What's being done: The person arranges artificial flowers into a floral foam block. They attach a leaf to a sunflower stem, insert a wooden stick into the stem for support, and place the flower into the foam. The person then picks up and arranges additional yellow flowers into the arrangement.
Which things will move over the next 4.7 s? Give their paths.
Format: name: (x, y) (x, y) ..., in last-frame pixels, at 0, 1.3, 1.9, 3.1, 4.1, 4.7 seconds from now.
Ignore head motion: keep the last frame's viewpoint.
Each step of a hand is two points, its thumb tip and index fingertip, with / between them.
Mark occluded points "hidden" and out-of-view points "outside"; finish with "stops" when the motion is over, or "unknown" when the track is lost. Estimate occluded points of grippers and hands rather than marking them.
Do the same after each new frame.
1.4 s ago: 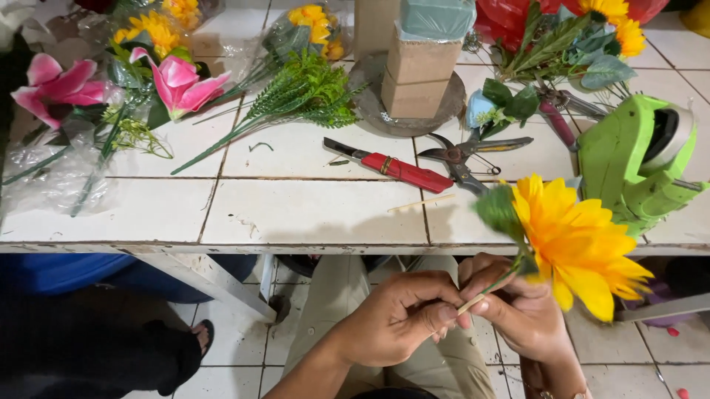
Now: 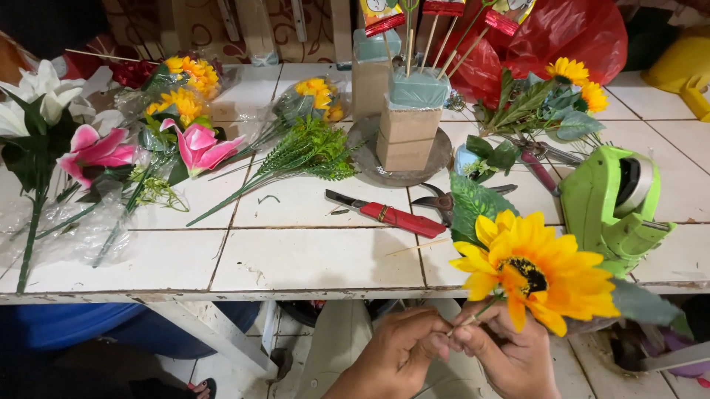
large sunflower with leaves on a wooden stick: (530, 275) (486, 211) (557, 136) (528, 124) (524, 124) (537, 120)
left hand: (444, 335)/(453, 350) (439, 292)/(447, 292) (385, 157)/(390, 147) outside (49, 143)/outside (442, 190)/(447, 165)
right hand: (462, 329)/(465, 331) (433, 277)/(442, 278) (469, 160)/(466, 165) (467, 155)/(478, 174) stops

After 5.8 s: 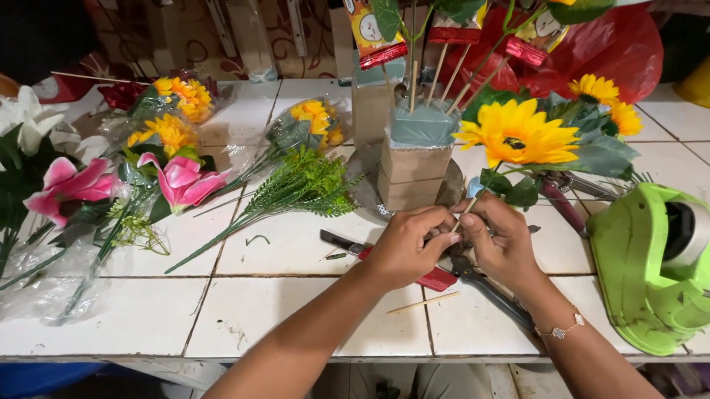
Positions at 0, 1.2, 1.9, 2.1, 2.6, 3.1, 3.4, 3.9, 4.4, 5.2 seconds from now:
large sunflower with leaves on a wooden stick: (515, 140) (479, 46) (523, 119) (511, 75) outside (548, 22) (620, 52) (592, 24) (574, 21) (560, 90)
left hand: (454, 234)/(454, 234) (434, 137)/(427, 129) (432, 174)/(429, 163) (430, 152)/(435, 148) (423, 143)/(401, 113) (434, 151)/(410, 105) (435, 154)/(413, 112) (434, 152)/(410, 110) (433, 151)/(410, 109) (335, 150)/(356, 80)
right hand: (467, 212)/(457, 212) (464, 206)/(455, 195) (456, 182)/(457, 166) (441, 151)/(450, 139) (464, 89)/(468, 96) unknown

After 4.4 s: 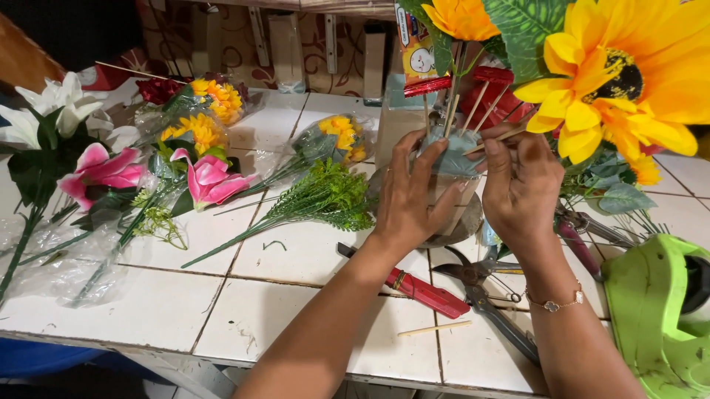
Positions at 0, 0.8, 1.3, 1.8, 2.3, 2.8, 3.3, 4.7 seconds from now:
large sunflower with leaves on a wooden stick: (616, 80) (595, 141) (532, 131) (553, 131) (593, 123) (642, 145) (628, 96) (569, 73)
left hand: (461, 182)/(445, 140) (372, 172)/(402, 110) (149, 265)/(169, 236) (367, 266)/(390, 259) (411, 214)/(407, 173) (444, 188)/(420, 141) (433, 194)/(413, 150) (437, 193)/(414, 151)
right hand: (499, 140)/(491, 141) (495, 171)/(491, 168) (474, 180)/(473, 175) (482, 178)/(480, 174) (500, 172)/(491, 167) (501, 169)/(493, 167) (500, 145)/(498, 151) (469, 148)/(469, 156)

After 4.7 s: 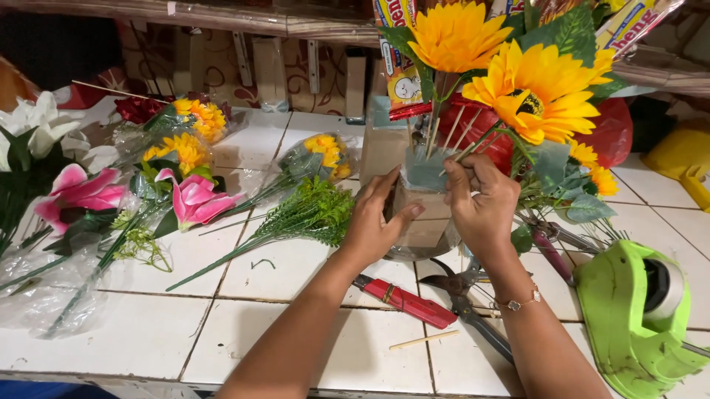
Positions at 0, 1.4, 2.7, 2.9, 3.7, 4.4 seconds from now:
large sunflower with leaves on a wooden stick: (532, 98) (499, 136) (509, 130) (513, 130) (576, 130) (580, 124)
right hand: (449, 163)/(449, 171) (443, 164)/(450, 173) (445, 165)/(442, 181) (450, 159)/(444, 179) (470, 151)/(464, 171) (470, 146)/(462, 169)

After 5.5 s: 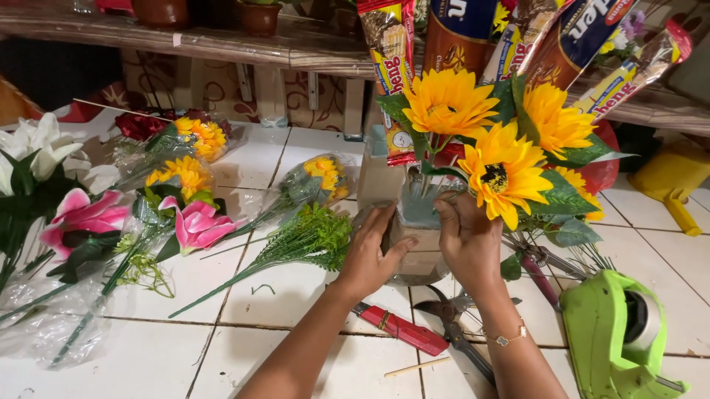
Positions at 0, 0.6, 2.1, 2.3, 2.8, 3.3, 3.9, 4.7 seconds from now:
large sunflower with leaves on a wooden stick: (499, 175) (496, 180) (477, 177) (477, 178) (477, 181) (479, 183) (485, 184) (494, 190)
left hand: (413, 241)/(394, 203) (417, 241)/(393, 202) (448, 206)/(439, 206) (446, 205)/(440, 207) (445, 207)/(439, 211) (445, 207)/(438, 211) (447, 213)/(440, 202) (418, 224)/(426, 203)
right hand: (439, 200)/(436, 209) (442, 199)/(445, 216) (458, 210)/(456, 193) (457, 213)/(461, 189) (458, 211)/(457, 190) (454, 208)/(454, 186) (455, 198)/(463, 183) (709, 216)/(674, 202)

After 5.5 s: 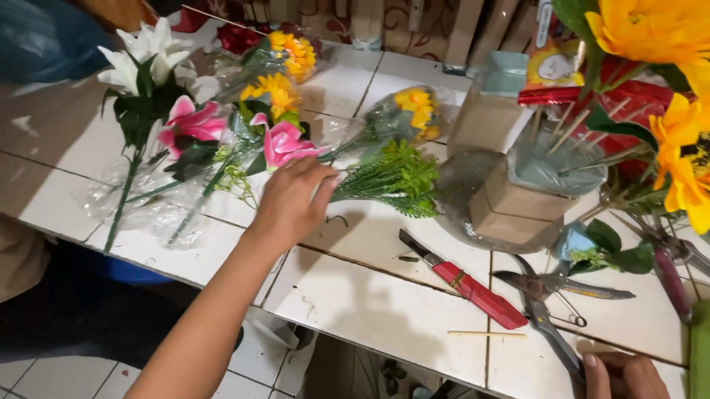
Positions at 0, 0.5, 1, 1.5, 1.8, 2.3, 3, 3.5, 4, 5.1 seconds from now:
small yellow flower sprig with gray-green leaf: (390, 122) (391, 124) (353, 110) (350, 134) (351, 132) (348, 126) (350, 125) (351, 126) (346, 116) (375, 131)
pink-handled pliers: (669, 266) (669, 266) (669, 266) (682, 280) (678, 287) (698, 263) outside outside outside hidden
left hand: (332, 181)/(336, 174) (355, 141)/(363, 138) (332, 138)/(330, 126) (329, 140)/(324, 132) (336, 144)/(329, 131) (342, 151)/(335, 139) (339, 156)/(337, 143) (337, 157)/(336, 144) (341, 151)/(337, 141) outside
right hand: (592, 356)/(593, 357) (597, 354)/(598, 367) (616, 358)/(614, 366) (673, 258)/(685, 258) (664, 274)/(675, 260) (699, 239)/outside outside outside outside outside

